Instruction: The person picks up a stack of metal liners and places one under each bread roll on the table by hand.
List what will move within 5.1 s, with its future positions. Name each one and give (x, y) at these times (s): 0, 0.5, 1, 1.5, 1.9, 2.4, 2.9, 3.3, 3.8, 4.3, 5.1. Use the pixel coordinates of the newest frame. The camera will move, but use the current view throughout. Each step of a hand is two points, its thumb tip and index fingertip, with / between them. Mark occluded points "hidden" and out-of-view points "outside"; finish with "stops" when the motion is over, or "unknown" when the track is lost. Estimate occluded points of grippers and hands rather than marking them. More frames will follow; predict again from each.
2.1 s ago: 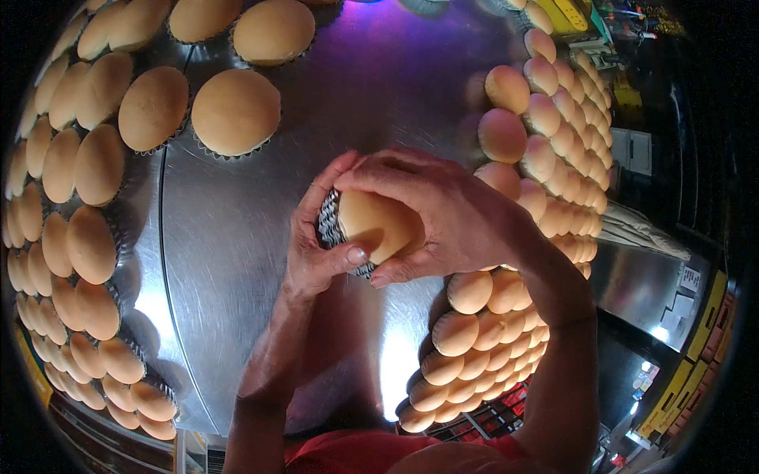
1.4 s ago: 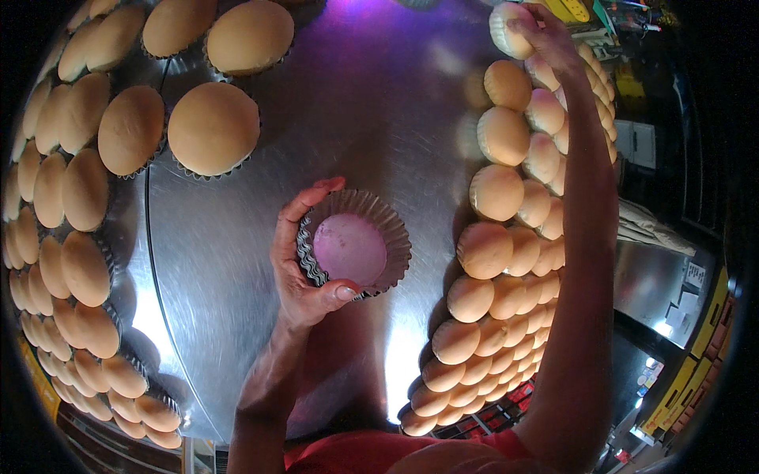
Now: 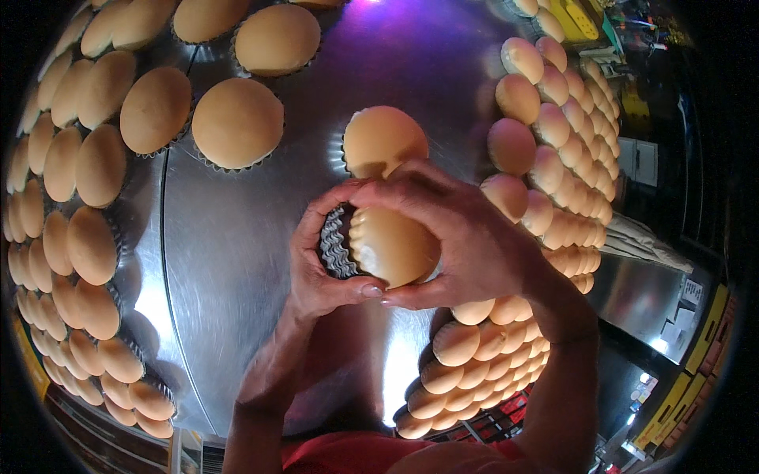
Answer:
stack of fluted metal liners: (343, 243) (370, 247) (358, 249) (345, 248) (338, 249) (341, 250) (362, 247) (354, 240) (356, 238) (348, 249) (359, 250)
round golden bread roll: (394, 245) (537, 24) (516, 24) stops
round golden bread roll: (385, 142) (385, 142) (379, 152) (386, 245) (378, 239) (382, 248) (498, 2) (493, 0) outside outside hidden
round golden bread roll: hidden outside outside outside outside outside outside outside (415, 80) (402, 217) hidden
round golden bread roll: (276, 40) (276, 40) (276, 40) (276, 40) (276, 40) (276, 40) (276, 40) (276, 40) (276, 40) (276, 40) (289, 54)
left hand: (379, 293)/(350, 183) (378, 307)/(352, 197) (352, 298)/(337, 187) (366, 284)/(360, 180) (370, 300)/(349, 177) (378, 306)/(355, 189) (375, 300)/(344, 190) (368, 285)/(341, 181) (345, 263)/(341, 170) (368, 281)/(352, 185) (364, 277)/(358, 186)
right hand: (397, 281)/(362, 190) (520, 19)/(537, 5) (403, 181)/(355, 127) (387, 294)/(343, 183) (402, 280)/(364, 185) (400, 286)/(361, 214) outside outside (416, 118)/(398, 51) (408, 244)/(386, 156) (313, 82)/(268, 27)

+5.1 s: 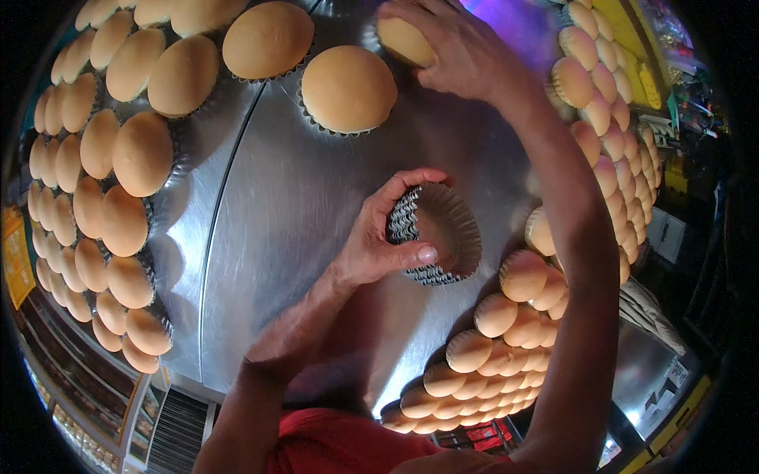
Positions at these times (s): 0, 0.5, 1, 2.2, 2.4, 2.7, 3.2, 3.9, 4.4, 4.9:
stack of fluted metal liners: (433, 233) (412, 240) (436, 229) (445, 260) (443, 259) (454, 236) (448, 262) (298, 380) (345, 355) (286, 421)
round golden bread roll: (407, 39) (454, 237) (552, 125) (563, 131) (563, 131) (563, 131) hidden hidden hidden hidden
round golden bread roll: (347, 89) (347, 89) (347, 89) (486, 261) (486, 254) (528, 209) (535, 153) (535, 153) (535, 153) hidden
round golden bread roll: (268, 39) (268, 39) (268, 39) (268, 39) (268, 39) (268, 39) (268, 39) (304, 401) (413, 366) (487, 349)
left hand: (437, 257)/(442, 177) (430, 266)/(439, 171) (440, 262)/(434, 167) (463, 271)/(482, 198) (464, 273)/(482, 206) (467, 249)/(472, 183) (460, 270)/(475, 216) (288, 381)/(323, 321) (338, 357)/(356, 309) (269, 433)/(287, 379)
right hand: (420, 72)/(394, 7) (440, 293)/(438, 191) (540, 143)/(551, 97) (474, 294)/(474, 219) (480, 288)/(479, 227) (523, 223)/(539, 170) (405, 69)/outside (311, 401)/(302, 349) (411, 337)/(429, 291) (466, 230)/(498, 192)

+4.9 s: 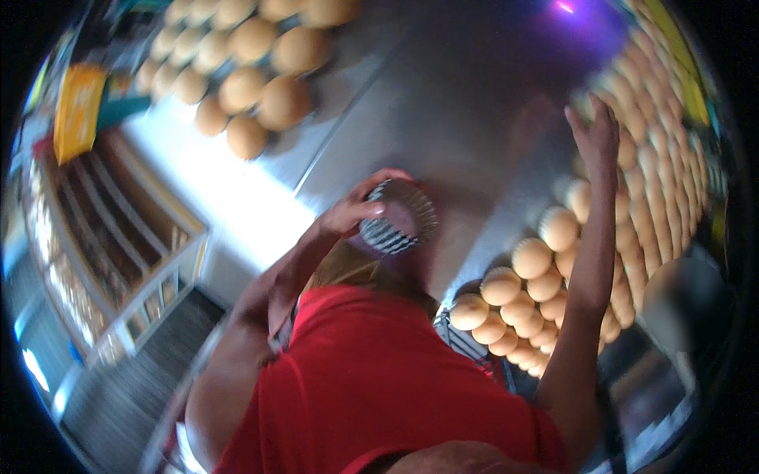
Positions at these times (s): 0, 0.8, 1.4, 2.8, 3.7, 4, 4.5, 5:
stack of fluted metal liners: (396, 217) (319, 226) (414, 210) (335, 221) (367, 231) (438, 209) (330, 243) (248, 227)
round golden bread roll: (285, 102) (345, 195) (505, 176) (588, 138) (588, 138) (588, 138) (588, 138) hidden
round golden bread roll: (300, 51) (300, 51) (300, 51) (300, 51) (396, 222) (510, 194) (567, 176) (567, 176)
round golden bread roll: (245, 136) (245, 136) (245, 136) (245, 136) (245, 136) (245, 136) (245, 136) (291, 150)
left hand: (382, 212)/(411, 179) (308, 206)/(336, 189) (414, 192)/(431, 177) (316, 205)/(356, 183) (381, 214)/(406, 196) (447, 190)/(458, 179) (309, 220)/(348, 205) (230, 214)/(266, 194)
right hand: (569, 108)/(589, 92) (326, 216)/(348, 168) (500, 176)/(519, 149) (461, 85)/(497, 44) (374, 234)/(402, 192) (504, 187)/(525, 170) (418, 163)/(441, 127) (290, 173)/(292, 132)

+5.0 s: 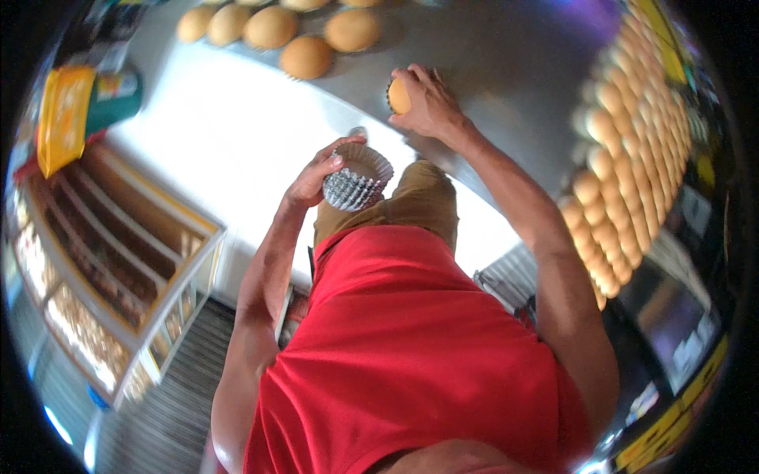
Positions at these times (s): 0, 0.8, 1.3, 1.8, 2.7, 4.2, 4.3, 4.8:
stack of fluted metal liners: (356, 177) (481, 173) (382, 182) (415, 168) (493, 194) (432, 200) (436, 201) (443, 167)
round golden bread roll: (402, 95) (579, 146) stops
round golden bread roll: (352, 30) (352, 30) (345, 33) (461, 123) (548, 193) (575, 176) stops
round golden bread roll: outside outside outside outside outside (477, 197) (487, 198) (551, 198)
left hand: (344, 159)/(367, 143) (493, 150)/(493, 153) (362, 166)/(385, 145) (413, 140)/(429, 144) (514, 181)/(507, 186) (455, 178)/(458, 176) (458, 178)/(460, 176) (443, 140)/(455, 140)
right hand: (393, 120)/(392, 81) (561, 141)/(584, 135) (357, 63)/(349, 21) (442, 133)/(451, 106) (528, 190)/(543, 168) (463, 202)/(482, 171) (471, 200)/(492, 173) (539, 151)/(571, 139)

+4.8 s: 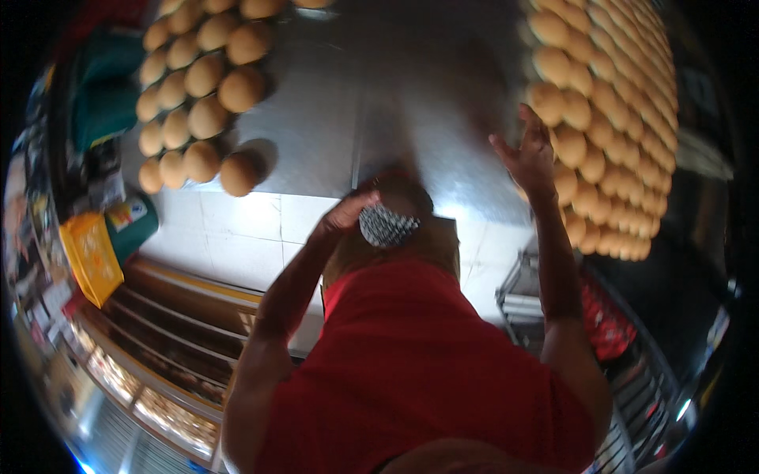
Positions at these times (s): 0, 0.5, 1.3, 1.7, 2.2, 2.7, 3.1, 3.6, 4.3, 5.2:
stack of fluted metal liners: (394, 213) (327, 246) (408, 268) (381, 248) (268, 191) (235, 263) (116, 286) (86, 295) (67, 287) (106, 265)
round golden bread roll: (313, 2) (317, 18) (502, 227) (522, 211) (517, 234) hidden hidden hidden hidden hidden
left hand: (376, 193)/(400, 176) (311, 246)/(338, 208) (399, 238)/(419, 225) (370, 216)/(385, 195) (309, 179)/(260, 155) (282, 246)/(238, 198) (117, 277)/(119, 240) (92, 289)/(102, 276) (100, 322)/(102, 322) (116, 312)/(124, 313)
right hand: (494, 138)/(524, 105) (332, 36)/outside (480, 225)/(504, 194) (511, 212)/(528, 193) (409, 188)/(416, 142) (313, 218)/(298, 167) (150, 244)/(140, 202) (87, 268)/(96, 272) (57, 291)/(69, 283) (110, 257)/(110, 246)

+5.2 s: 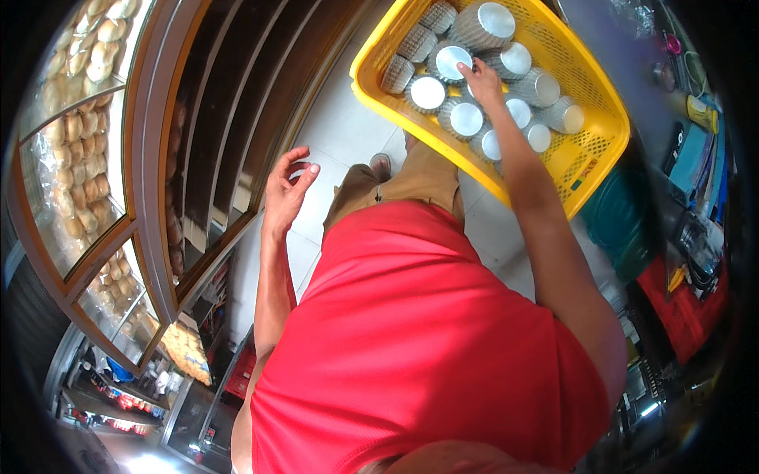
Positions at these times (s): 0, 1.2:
stack of fluted metal liners: (452, 63) (517, 282)
left hand: (317, 167)/(307, 151) (429, 331)/(518, 292)
right hand: (456, 65)/(474, 61) (435, 284)/(461, 226)

